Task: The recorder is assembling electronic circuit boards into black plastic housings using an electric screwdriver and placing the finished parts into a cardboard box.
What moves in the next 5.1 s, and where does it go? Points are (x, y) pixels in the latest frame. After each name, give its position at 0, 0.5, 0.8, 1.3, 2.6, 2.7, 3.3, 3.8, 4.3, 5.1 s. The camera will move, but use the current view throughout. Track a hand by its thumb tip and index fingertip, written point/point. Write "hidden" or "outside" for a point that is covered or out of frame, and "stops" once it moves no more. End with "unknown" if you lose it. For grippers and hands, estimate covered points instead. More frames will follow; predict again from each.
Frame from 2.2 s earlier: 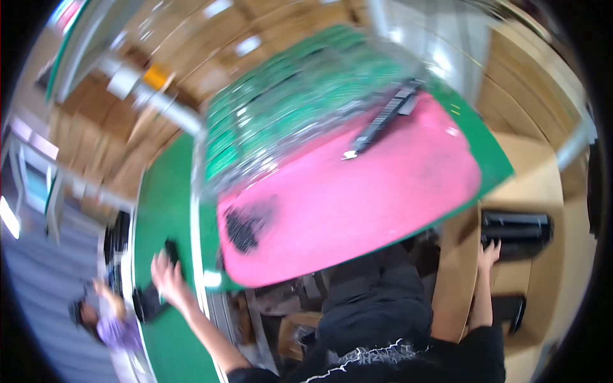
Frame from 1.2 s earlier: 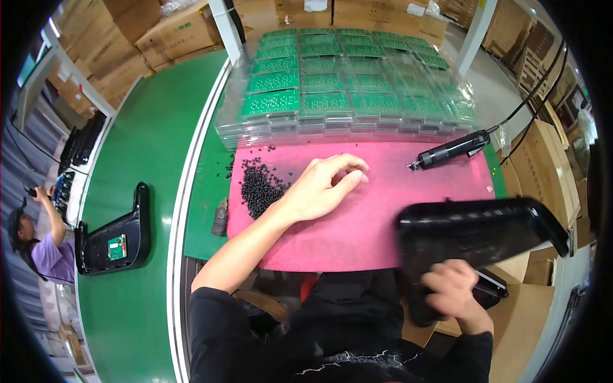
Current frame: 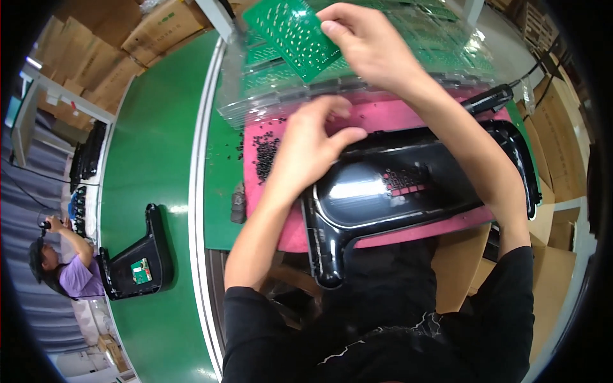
green circuit board: (292, 36) (393, 118) (386, 110) (404, 181) (394, 156) (394, 158) (397, 158) (391, 156) stops
black electric screwdriver: (484, 101) (484, 101) (484, 101) (484, 101) (484, 101) (484, 101) (484, 101) (459, 90) (461, 59) (472, 108)
left hand: (360, 135)/(348, 107) (350, 186)/(376, 112) (353, 184)/(370, 127) (362, 207)/(380, 153) (359, 187)/(363, 142) (357, 188)/(364, 142) (359, 190)/(364, 144) (364, 209)/(365, 133) (373, 176)/(362, 128) (377, 192)/(372, 178)
right hand: (321, 25)/(314, 23) (403, 97)/(394, 95) (406, 109)/(392, 103) (441, 173)/(437, 169) (424, 176)/(417, 134) (424, 177)/(416, 135) (426, 174)/(421, 129) (480, 70)/(483, 57) (483, 20)/(452, 16) (548, 95)/(477, 60)

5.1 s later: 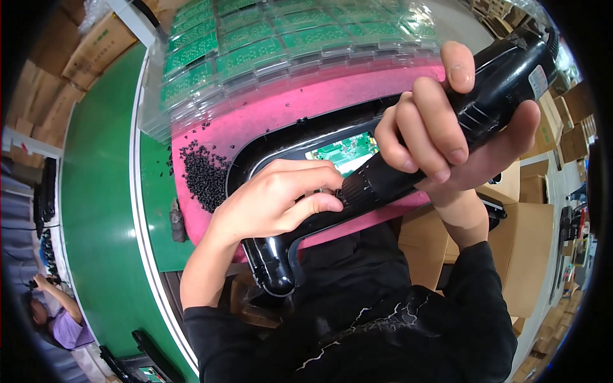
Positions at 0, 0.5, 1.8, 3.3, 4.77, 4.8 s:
black electric screwdriver: (450, 120) (453, 126) (443, 163) (424, 84) (412, 94) (409, 93)
small black screws: (335, 193) (328, 167) (331, 165) hidden hidden hidden
left hand: (340, 206)/(333, 190) (317, 168)/(323, 160) (329, 171)/(326, 159) (316, 172)/(312, 173) (294, 138)/(293, 137) (296, 137)/(294, 137)
right hand: (542, 111)/(467, 71) (572, 167)/(456, 66) (551, 250)/(502, 109) (393, 65)/(394, 76) (441, 72)/(356, 69) (429, 72)/(358, 68)

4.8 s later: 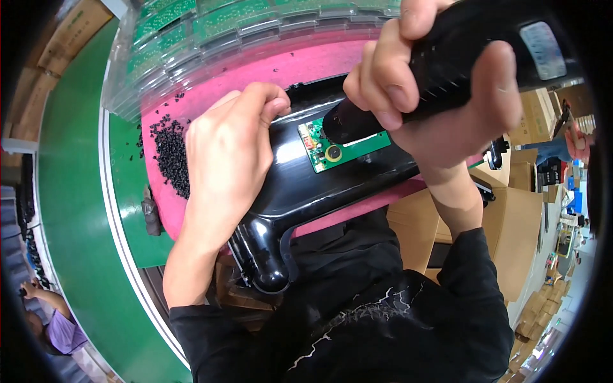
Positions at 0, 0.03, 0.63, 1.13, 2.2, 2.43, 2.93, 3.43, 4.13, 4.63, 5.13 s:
black electric screwdriver: (445, 67) (440, 65) (388, 46) (465, 89) (447, 95) (434, 94) (467, 115) (481, 129) (495, 114) (488, 109) (471, 72)
small black screws: hidden hidden hidden (323, 126) hidden hidden (324, 163) (333, 161) hidden hidden hidden
left hand: (284, 110)/(282, 109) (286, 109)/(284, 108) (292, 125)/(286, 123) (315, 139)/(307, 132) (306, 186)/(295, 165) (302, 177)/(291, 166) (323, 172)/(299, 156) (340, 186)/(334, 152) (336, 197)/(333, 120) (325, 189)/(312, 126) (300, 126)/(293, 111)
right hand: (537, 56)/(389, 21) (520, 48)/(389, 21) (324, 50)/(322, 39) (575, 109)/(477, 33) (485, 152)/(354, 68) (427, 176)/(327, 74) (574, 128)/(489, 37) (585, 139)/(515, 64) (564, 157)/(492, 76) (540, 136)/(475, 74) (490, 66)/(434, 43)

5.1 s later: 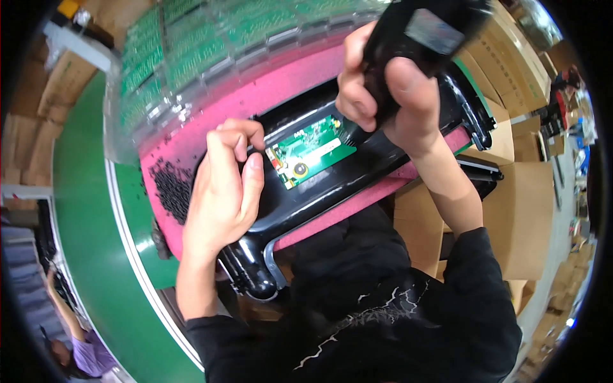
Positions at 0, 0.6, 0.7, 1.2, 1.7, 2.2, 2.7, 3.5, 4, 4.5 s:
black plastic housing: (345, 165) (377, 133) (370, 128) (367, 128) (350, 125) (367, 143) (20, 123) hidden hidden hidden
green circuit board: (308, 151) (308, 151) (308, 151) (308, 151) (308, 151) (308, 151) (71, 219) hidden hidden hidden
black electric screwdriver: (407, 57) (376, 35) stops
black plastic housing: hidden (522, 261) (522, 261) (522, 261) (522, 261) (522, 261) (522, 261) (522, 261) (522, 261) (516, 250)
left hand: (256, 158)/(243, 148) (228, 143)/(222, 130) (227, 145)/(219, 132) (229, 147)/(226, 134) (230, 153)/(224, 136) (235, 173)/(224, 167) (89, 302)/(82, 293) (102, 213)/(98, 195) (228, 115)/(222, 95) (276, 127)/(264, 101)

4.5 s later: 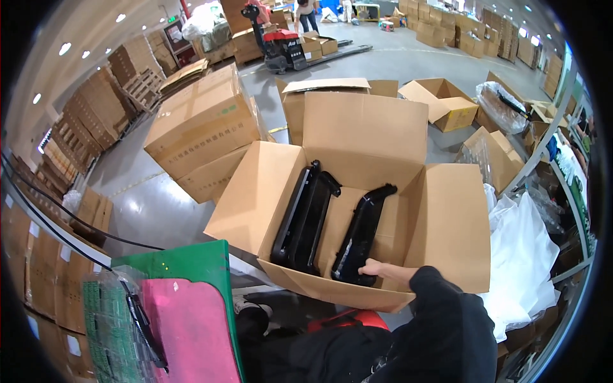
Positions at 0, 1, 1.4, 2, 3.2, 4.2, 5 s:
black plastic housing: (361, 235) outside outside (190, 338) stops
green circuit board: hidden (102, 364) (105, 338) outside outside outside outside
right hand: (359, 272)/(364, 272) outside (120, 347)/(109, 342) outside (208, 378)/(210, 379) (223, 378)/(193, 375) (221, 374)/(188, 373)

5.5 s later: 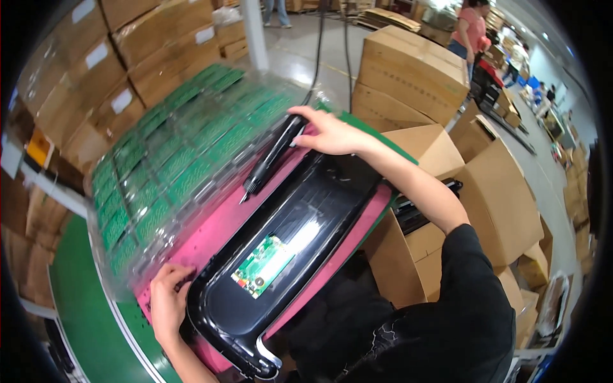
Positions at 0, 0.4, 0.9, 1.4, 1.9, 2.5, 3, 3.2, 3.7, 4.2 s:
black electric screwdriver: (274, 155) (239, 145) (177, 146) hidden hidden (234, 233) (243, 231) (251, 208) (231, 214) (221, 227)
left hand: (188, 284)/(187, 269) (179, 273)/(179, 264) (189, 271)/(185, 266) (194, 309)/(180, 310) (224, 304)/(225, 298) (223, 293)/(220, 285) (223, 288)/(226, 282) (230, 290)/(228, 286) (223, 288)/(223, 282) (213, 293)/(213, 288)
right hand: (297, 141)/(290, 112) (237, 132)/(257, 96) (165, 180)/(167, 159) (144, 247)/(156, 247) (137, 284)/(140, 268) (207, 266)/(200, 248) (220, 250)/(206, 234) (219, 235)/(209, 234) (200, 233)/(194, 233) (198, 250)/(195, 247)

